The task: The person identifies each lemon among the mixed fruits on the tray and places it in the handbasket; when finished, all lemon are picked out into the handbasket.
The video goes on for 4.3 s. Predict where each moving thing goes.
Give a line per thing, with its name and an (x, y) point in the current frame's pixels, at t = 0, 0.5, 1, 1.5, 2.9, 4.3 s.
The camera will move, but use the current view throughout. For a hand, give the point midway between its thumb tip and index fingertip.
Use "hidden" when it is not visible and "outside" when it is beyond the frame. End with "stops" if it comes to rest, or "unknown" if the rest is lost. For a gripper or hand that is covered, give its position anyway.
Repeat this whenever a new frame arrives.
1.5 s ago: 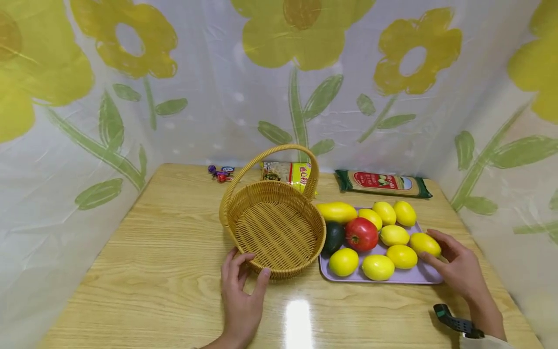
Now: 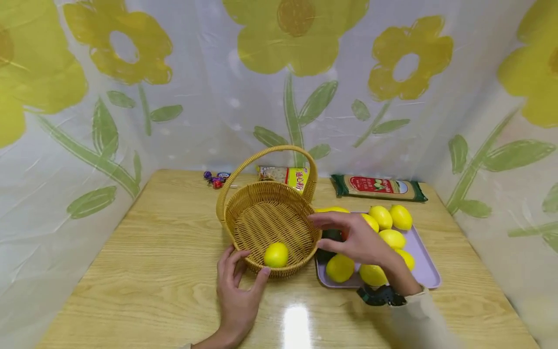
yellow lemon: (401, 217) (401, 217) (400, 218) (396, 203) (258, 242) (258, 242)
yellow lemon: (380, 217) (380, 217) (380, 217) (380, 217) (380, 217) (279, 255)
right hand: (308, 229) (401, 199) (393, 212) (388, 202) (377, 201) (277, 247)

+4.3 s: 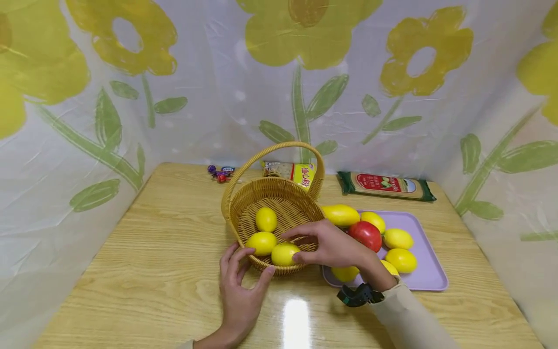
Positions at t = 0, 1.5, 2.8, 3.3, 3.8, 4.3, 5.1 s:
yellow lemon: (285, 255) (257, 244) stops
yellow lemon: (398, 239) (376, 225) (290, 236) stops
yellow lemon: (401, 261) (401, 261) (401, 261) (401, 261) (399, 244) (300, 248) (255, 251)
right hand: (282, 246) (372, 222) (339, 237) (400, 246) (393, 240) (295, 244) (364, 206)

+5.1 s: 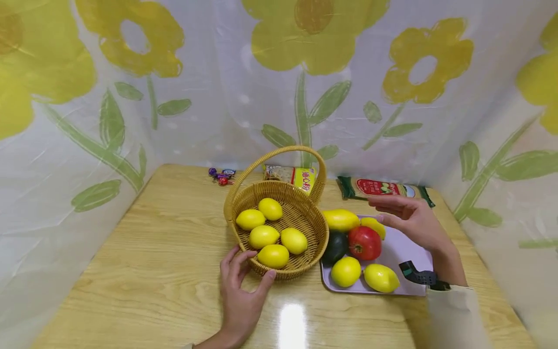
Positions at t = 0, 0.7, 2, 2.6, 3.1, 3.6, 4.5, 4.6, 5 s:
yellow lemon: (373, 228) (374, 225) (283, 256) (279, 260) stops
yellow lemon: (381, 278) (381, 278) (381, 278) (381, 278) (381, 278) (384, 273) (304, 245) (301, 242) (304, 247)
right hand: (365, 210) (366, 220) (277, 254) (346, 246) (383, 264) (379, 265) (297, 241) (294, 240) (322, 245)

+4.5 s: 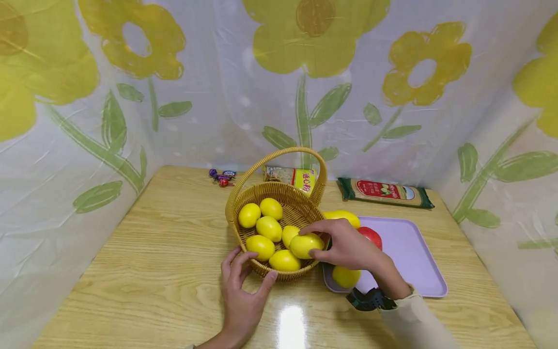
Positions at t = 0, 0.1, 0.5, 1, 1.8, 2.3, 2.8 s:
yellow lemon: (346, 275) (346, 275) (346, 275) (346, 275) (349, 265) (296, 246) (305, 241)
right hand: (298, 242) (295, 241) (323, 246) (359, 262) (345, 260) (290, 241) (287, 236)

